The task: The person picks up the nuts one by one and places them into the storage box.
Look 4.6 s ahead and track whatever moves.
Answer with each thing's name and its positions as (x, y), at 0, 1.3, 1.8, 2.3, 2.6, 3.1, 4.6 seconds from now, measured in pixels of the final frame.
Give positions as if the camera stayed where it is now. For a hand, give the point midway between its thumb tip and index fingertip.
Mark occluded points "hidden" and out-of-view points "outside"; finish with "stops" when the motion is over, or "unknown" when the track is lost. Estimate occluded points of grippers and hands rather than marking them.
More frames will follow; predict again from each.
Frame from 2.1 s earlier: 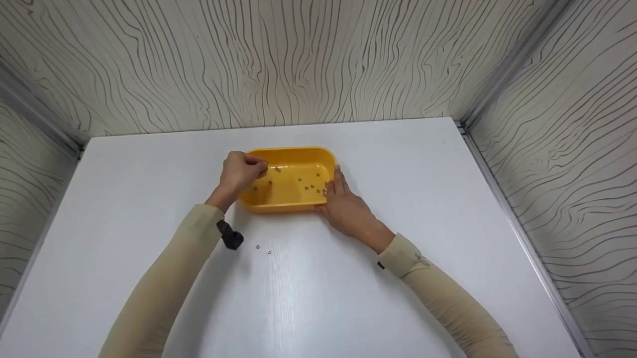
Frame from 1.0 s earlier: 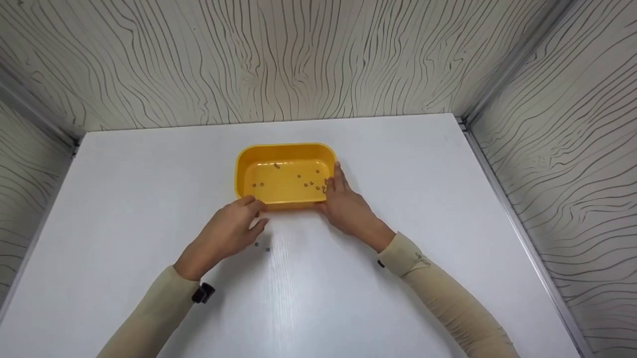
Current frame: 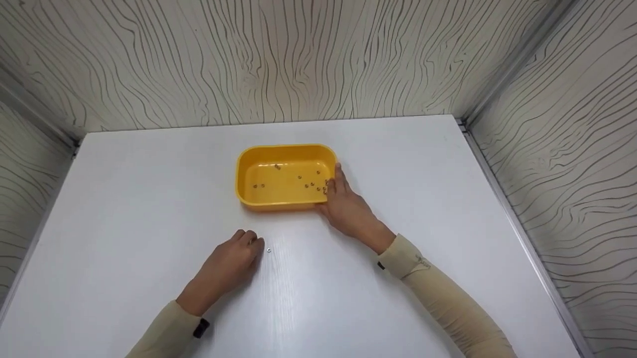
left hand: (263, 257) (256, 259) (255, 260) (262, 265) (260, 266) (260, 265) (283, 224)

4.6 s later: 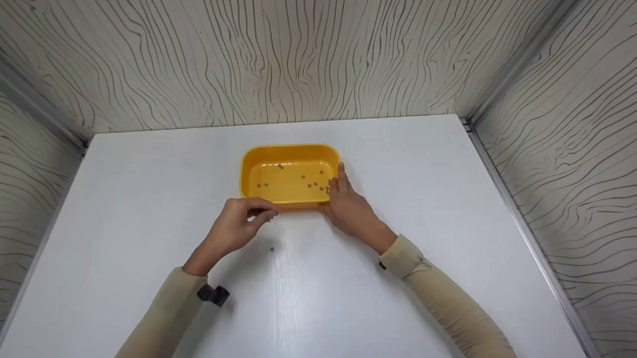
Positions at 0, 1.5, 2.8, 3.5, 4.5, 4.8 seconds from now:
small metal nut: hidden (268, 166) (280, 176) stops
left hand: (286, 223) (275, 171) (290, 198) (285, 247) (277, 262) (273, 260)

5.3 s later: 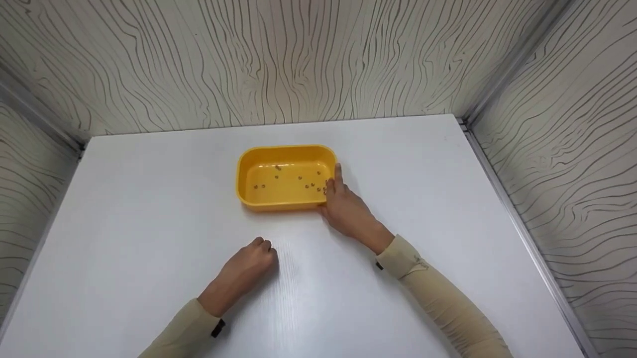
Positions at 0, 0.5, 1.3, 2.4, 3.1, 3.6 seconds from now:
left hand: (269, 262) (270, 261) (279, 257) (293, 211) (283, 175) (276, 172)

